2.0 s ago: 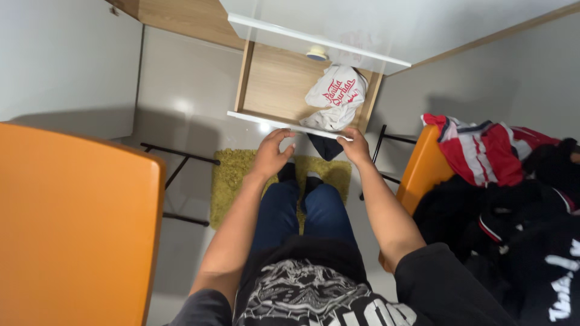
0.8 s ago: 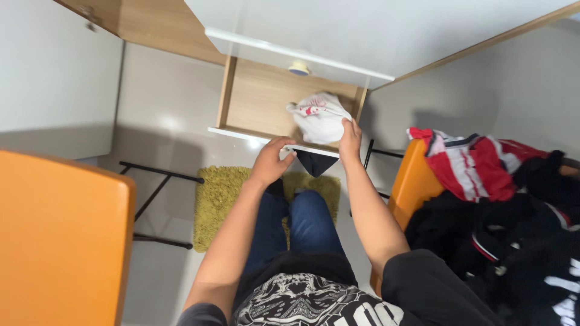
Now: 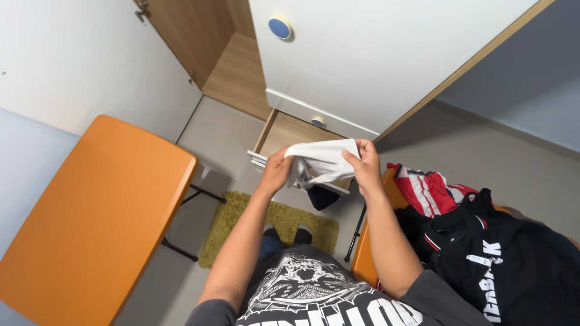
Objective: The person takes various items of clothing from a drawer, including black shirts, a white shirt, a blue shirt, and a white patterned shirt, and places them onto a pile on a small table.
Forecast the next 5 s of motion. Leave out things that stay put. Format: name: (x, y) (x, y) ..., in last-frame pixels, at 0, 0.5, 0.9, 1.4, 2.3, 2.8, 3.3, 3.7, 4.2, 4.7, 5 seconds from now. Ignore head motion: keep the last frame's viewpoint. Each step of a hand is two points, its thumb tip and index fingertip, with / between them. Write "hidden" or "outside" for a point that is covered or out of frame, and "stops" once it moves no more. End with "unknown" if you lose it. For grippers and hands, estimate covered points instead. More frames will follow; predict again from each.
white shirt with red lettering: (320, 160) (296, 177) (279, 195) (294, 223) (414, 259) (444, 259) (447, 256) (441, 279) (505, 266) (538, 260) (524, 257)
left hand: (292, 155)/(298, 151) (270, 164)/(282, 161) (243, 194)/(221, 178) (301, 256)/(282, 222) (388, 244)/(393, 229) (423, 258)/(425, 245) (448, 278)/(425, 248) (404, 266)/(405, 250) (445, 271)/(429, 256) (472, 259)/(467, 260) (455, 250)/(456, 251)
right hand: (345, 152)/(351, 143) (307, 194)/(308, 163) (298, 195)/(294, 187) (304, 251)/(298, 235) (444, 251)/(433, 242) (448, 268)/(439, 247) (453, 258)/(439, 243) (469, 264)/(446, 255) (564, 235)/(558, 240) (550, 277)/(562, 252) (578, 248)/(570, 240)

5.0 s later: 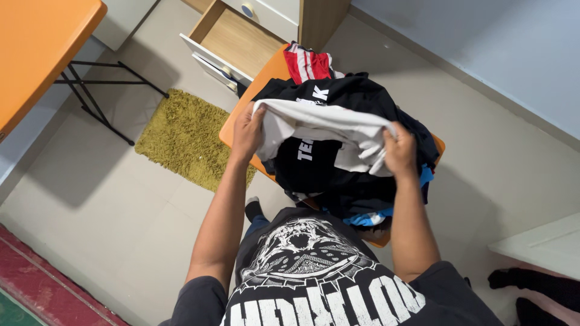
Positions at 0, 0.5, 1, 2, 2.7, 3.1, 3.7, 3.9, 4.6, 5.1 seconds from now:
white shirt with red lettering: (326, 126) (328, 130) (328, 135) (327, 139) (321, 141) stops
left hand: (262, 106)/(268, 112) (275, 106)/(270, 101) (286, 150)/(292, 129) (269, 150)/(267, 137) (158, 134)/(156, 124) (134, 120)/(132, 119) (121, 68)/(117, 64) (120, 51)/(116, 47) (144, 24)/(145, 19) (188, 34)/(191, 30)
right hand: (383, 130)/(382, 124) (389, 109)/(396, 105) (367, 145)/(374, 123) (342, 148)/(353, 125) (214, 134)/(214, 118) (199, 113)/(201, 100) (178, 66)/(180, 53) (178, 55)/(182, 45) (193, 54)/(201, 47) (222, 59)/(230, 56)

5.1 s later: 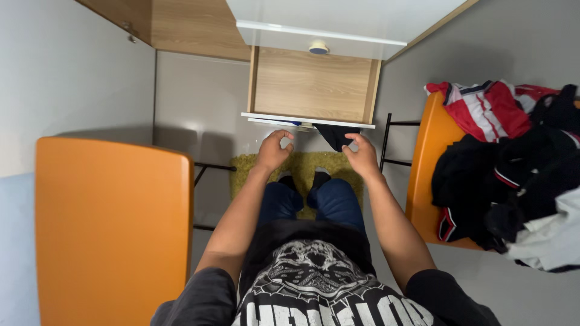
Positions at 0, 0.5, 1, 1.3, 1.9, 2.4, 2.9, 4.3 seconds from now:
wooden drawer with white front: (312, 87) (309, 80) (308, 83) (308, 78) (306, 52) (310, 38) (310, 49) (310, 49)
blue shirt: (295, 123) (295, 123) (295, 123) (295, 123) (295, 123) (295, 123) (286, 99) (301, 98)
left hand: (291, 146)/(290, 137) (292, 120)/(289, 109) (286, 116)/(290, 110) (289, 105)/(291, 98) (289, 69)/(285, 56) (303, 64)/(303, 44) (296, 108)/(290, 82) (279, 97)/(256, 80)
right hand: (344, 147)/(347, 135) (330, 125)/(333, 116) (324, 123)/(328, 117) (327, 110)/(332, 104) (339, 68)/(341, 66) (338, 66)/(340, 53) (328, 84)/(329, 72) (325, 65)/(324, 70)

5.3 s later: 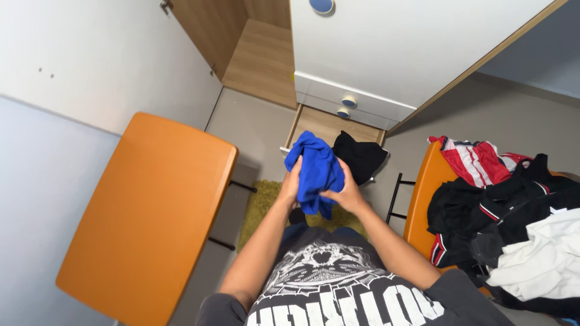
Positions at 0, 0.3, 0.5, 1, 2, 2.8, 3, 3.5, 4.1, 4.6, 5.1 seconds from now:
blue shirt: (315, 172) (338, 176) (359, 186) (366, 215) (401, 241) (469, 236) (484, 232) (549, 209) (501, 207) (499, 214) (497, 219)
left hand: (300, 156)/(309, 153) (302, 169)/(305, 161) (310, 179)/(315, 173) (315, 195)/(322, 188) (349, 272)/(340, 257) (430, 242)/(447, 225) (480, 258)/(495, 236) (547, 264)/(533, 233) (508, 243)/(487, 245) (525, 274)/(492, 229) (535, 263)/(507, 231)
right hand: (320, 194)/(334, 159) (377, 168)/(376, 157) (414, 167)/(398, 162) (409, 202)/(407, 182) (459, 209)/(455, 204) (525, 256)/(531, 216) (509, 261)/(513, 218) outside outside outside outside

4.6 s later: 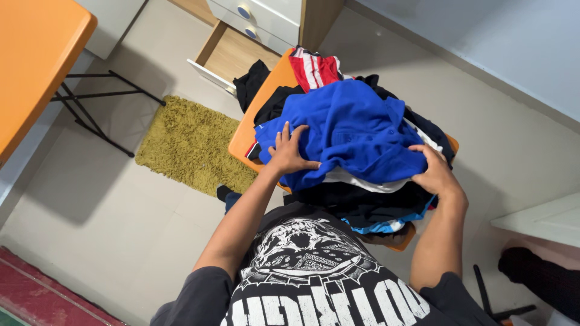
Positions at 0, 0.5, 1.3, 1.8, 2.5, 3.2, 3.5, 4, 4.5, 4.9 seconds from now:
blue shirt: (343, 132) (340, 137) (341, 142) (349, 150) (372, 164) stops
black shirt with gold print: (251, 83) (251, 83) (251, 83) (251, 83) (251, 83) (251, 83) (251, 83) (251, 83) (251, 83) (249, 48)
left hand: (319, 171)/(307, 127) (327, 160)/(308, 125) (319, 156)/(311, 125) (292, 139)/(284, 112) (168, 101)/(163, 84) (146, 77)/(147, 65) (153, 66)/(154, 57) (171, 41)/(172, 36) (203, 46)/(205, 43) (210, 61)/(212, 60)
right hand: (413, 176)/(412, 149) (384, 158)/(401, 147) (387, 163)/(399, 138) (338, 139)/(343, 118) (224, 102)/(222, 82) (199, 82)/(203, 65) (208, 76)/(214, 63) (223, 72)/(230, 66) (242, 79)/(248, 78) (239, 82)/(251, 78)

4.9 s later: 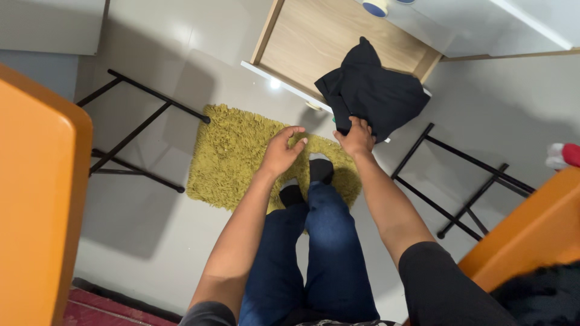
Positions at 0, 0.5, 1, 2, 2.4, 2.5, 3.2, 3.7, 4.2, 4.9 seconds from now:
black shirt with gold print: (372, 91) (370, 85) (352, 75) (301, 198) (293, 301) outside outside outside outside outside
left hand: (304, 141)/(303, 130) (303, 139)/(301, 128) (306, 135)/(305, 124) outside outside outside outside outside outside outside
right hand: (335, 132)/(351, 116) (360, 104)/(363, 101) (359, 91)/(359, 84) (320, 230)/(333, 194) (497, 315)/(502, 309) outside outside outside outside/(272, 318) outside

